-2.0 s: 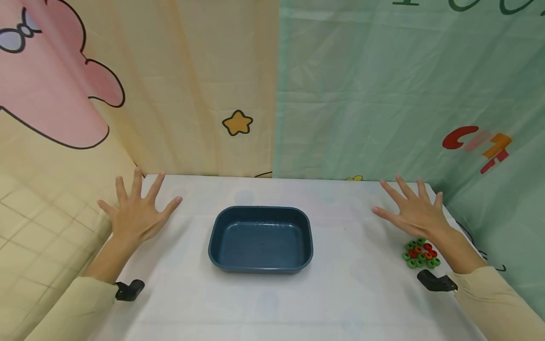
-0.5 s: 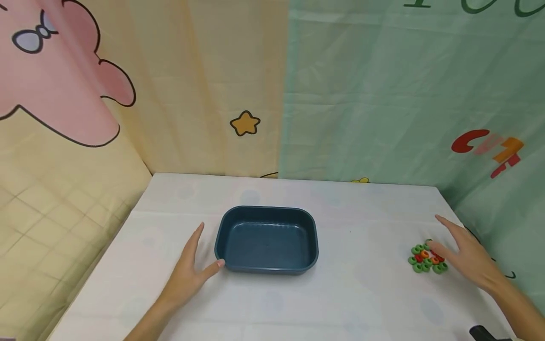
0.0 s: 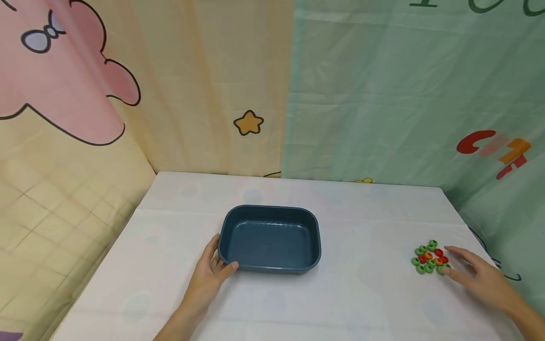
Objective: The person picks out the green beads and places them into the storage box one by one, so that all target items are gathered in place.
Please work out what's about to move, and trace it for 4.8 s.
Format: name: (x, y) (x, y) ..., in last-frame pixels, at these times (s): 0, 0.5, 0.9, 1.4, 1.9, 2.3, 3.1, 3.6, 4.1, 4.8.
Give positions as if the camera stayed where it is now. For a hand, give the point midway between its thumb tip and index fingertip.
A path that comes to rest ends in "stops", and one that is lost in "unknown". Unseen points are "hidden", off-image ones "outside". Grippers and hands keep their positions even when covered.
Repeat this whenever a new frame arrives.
green bead: (446, 267) (446, 267) (447, 266) (442, 254) (416, 236) (393, 226) (362, 217) (337, 205) (302, 199) (265, 204)
right hand: (445, 258) (448, 265) (447, 267) (441, 256) (414, 240) (391, 230) (360, 221) (335, 211) (301, 203) (263, 208)

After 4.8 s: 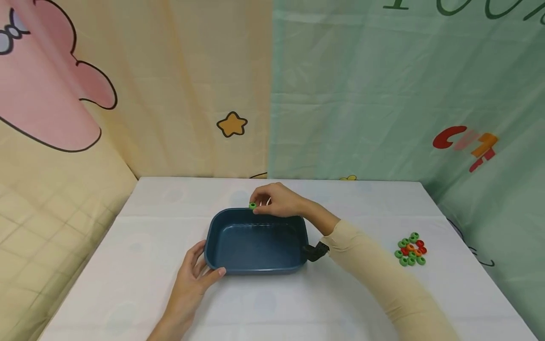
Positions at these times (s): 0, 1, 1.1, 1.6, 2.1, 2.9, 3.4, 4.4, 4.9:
green bead: (252, 206) (238, 230) stops
right hand: (249, 210) (234, 215) (236, 215) (245, 215) (259, 215) (277, 212) (293, 209) (335, 209) (356, 213)

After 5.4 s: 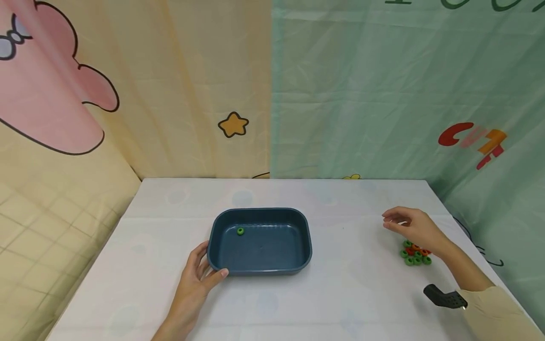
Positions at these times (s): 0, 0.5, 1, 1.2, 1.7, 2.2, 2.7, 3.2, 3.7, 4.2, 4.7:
green bead: (427, 260) (427, 260) (427, 260) (427, 260) (427, 260) (428, 259) (426, 247) (397, 229) (370, 217) (345, 212) (319, 206)
right hand: (384, 222) (410, 235) (429, 249) (433, 254) (430, 261) (429, 262) (424, 250) (395, 233) (367, 220) (343, 216) (317, 211)

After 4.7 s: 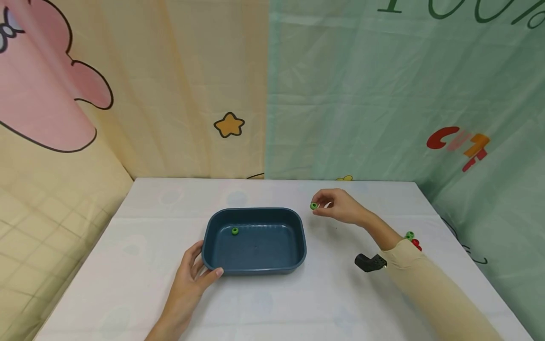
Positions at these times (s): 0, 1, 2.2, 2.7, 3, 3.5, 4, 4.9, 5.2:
green bead: (313, 206) (265, 204) (245, 229) stops
right hand: (312, 210) (262, 208) (250, 210) (264, 208) (275, 208) (294, 211) (313, 215) (353, 216) (371, 221)

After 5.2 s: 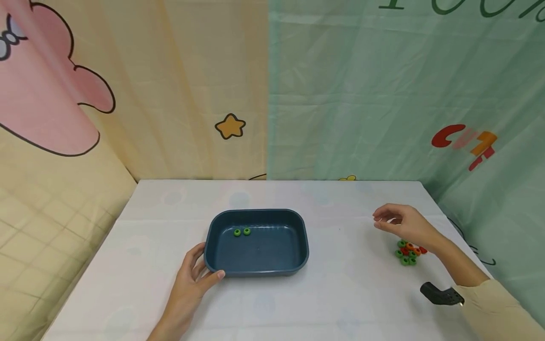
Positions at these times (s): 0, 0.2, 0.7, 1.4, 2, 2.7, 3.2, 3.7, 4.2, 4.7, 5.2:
green bead: (412, 261) (412, 261) (412, 261) (412, 261) (409, 250) (388, 236) (358, 227) (339, 218) (325, 215) (313, 211) (300, 207)
right hand: (374, 222) (386, 229) (417, 254) (414, 263) (414, 254) (387, 241) (356, 231) (338, 223) (324, 220) (312, 216) (297, 211)

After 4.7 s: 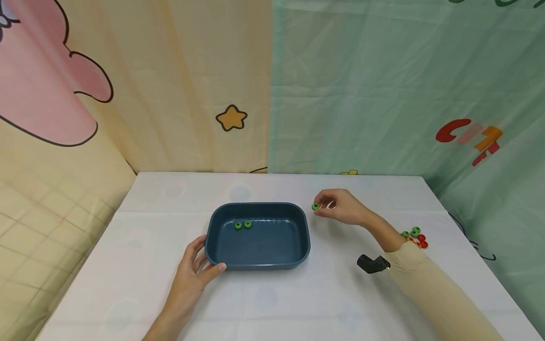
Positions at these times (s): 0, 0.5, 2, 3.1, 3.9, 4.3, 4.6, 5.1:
green bead: (315, 207) (302, 202) (259, 225) stops
right hand: (314, 211) (299, 205) (256, 206) (289, 204) (325, 209) (345, 212) (362, 216) (391, 234)

